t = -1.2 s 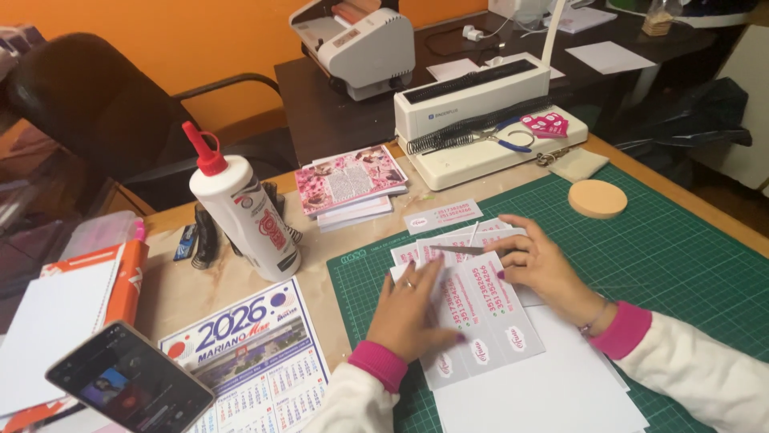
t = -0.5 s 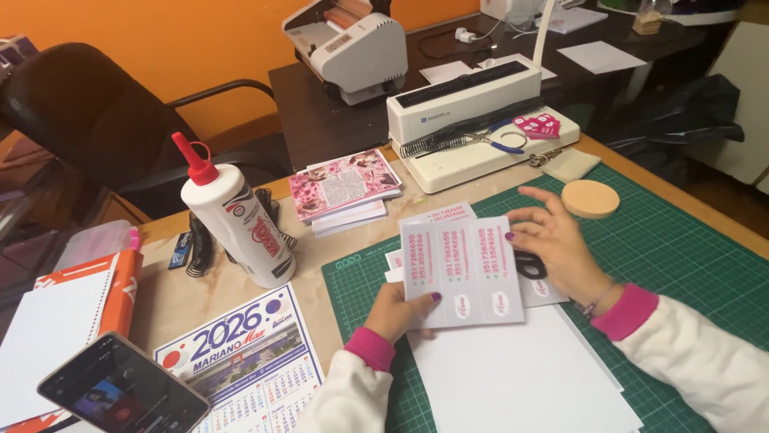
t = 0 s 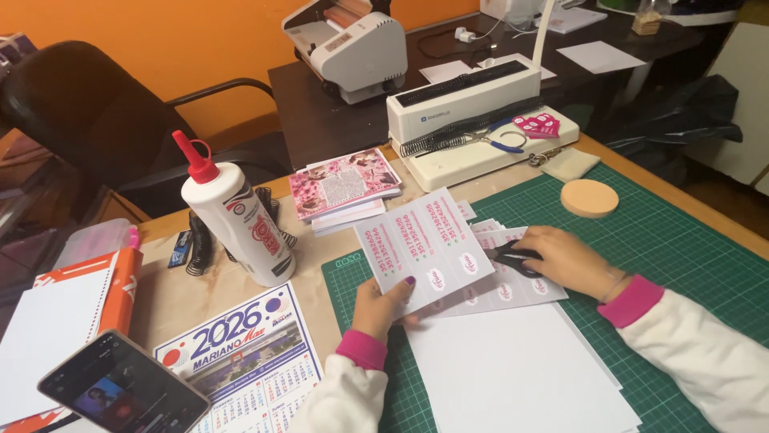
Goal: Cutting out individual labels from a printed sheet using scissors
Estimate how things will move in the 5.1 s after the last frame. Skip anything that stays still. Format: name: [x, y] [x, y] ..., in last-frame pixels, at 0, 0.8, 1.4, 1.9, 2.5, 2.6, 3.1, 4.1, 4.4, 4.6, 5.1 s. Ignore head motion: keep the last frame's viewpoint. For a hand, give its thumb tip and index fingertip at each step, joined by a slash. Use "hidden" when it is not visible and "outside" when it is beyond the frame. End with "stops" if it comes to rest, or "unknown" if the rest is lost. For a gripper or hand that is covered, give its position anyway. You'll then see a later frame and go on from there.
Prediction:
grey label sheet with three pink-printed labels: [423, 251] [384, 250] [404, 232] stops
black-handled scissors: [505, 254] [514, 238] [526, 267] stops
left hand: [414, 279]/[409, 279] [383, 282]/[390, 287] [402, 275]/[409, 280] [402, 279]/[406, 286] [404, 279]/[409, 288] [404, 279]/[409, 285] [406, 279]/[411, 287] [405, 280]/[412, 294] stops
right hand: [526, 263]/[516, 253] [540, 261]/[525, 248] [523, 303]/[529, 290] [521, 306]/[526, 295] [520, 307]/[521, 295] [519, 306]/[520, 295] [520, 284]/[517, 294] [521, 303]/[532, 295] stops

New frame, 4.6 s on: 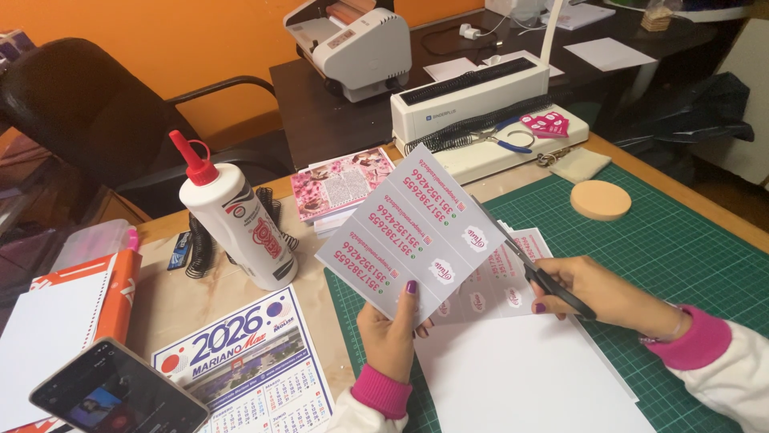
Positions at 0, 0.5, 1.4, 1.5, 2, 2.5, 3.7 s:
grey label sheet with three pink-printed labels: [410, 235] [410, 234] [441, 248] [443, 250] [443, 250] [444, 251] [464, 262]
black-handled scissors: [533, 269] [533, 268] [546, 279] [546, 280] [547, 279] [547, 279] [564, 294]
left hand: [412, 286]/[417, 294] [411, 285]/[419, 299] [434, 297]/[438, 308] [440, 299]/[442, 317] [439, 300]/[438, 323] [439, 300]/[438, 322] [454, 310]/[452, 341]
right hand: [529, 311]/[541, 301] [527, 308]/[544, 300] [523, 299]/[537, 295] [522, 299]/[533, 294] [522, 299]/[538, 295] [522, 296]/[526, 292] [543, 299]/[517, 267]

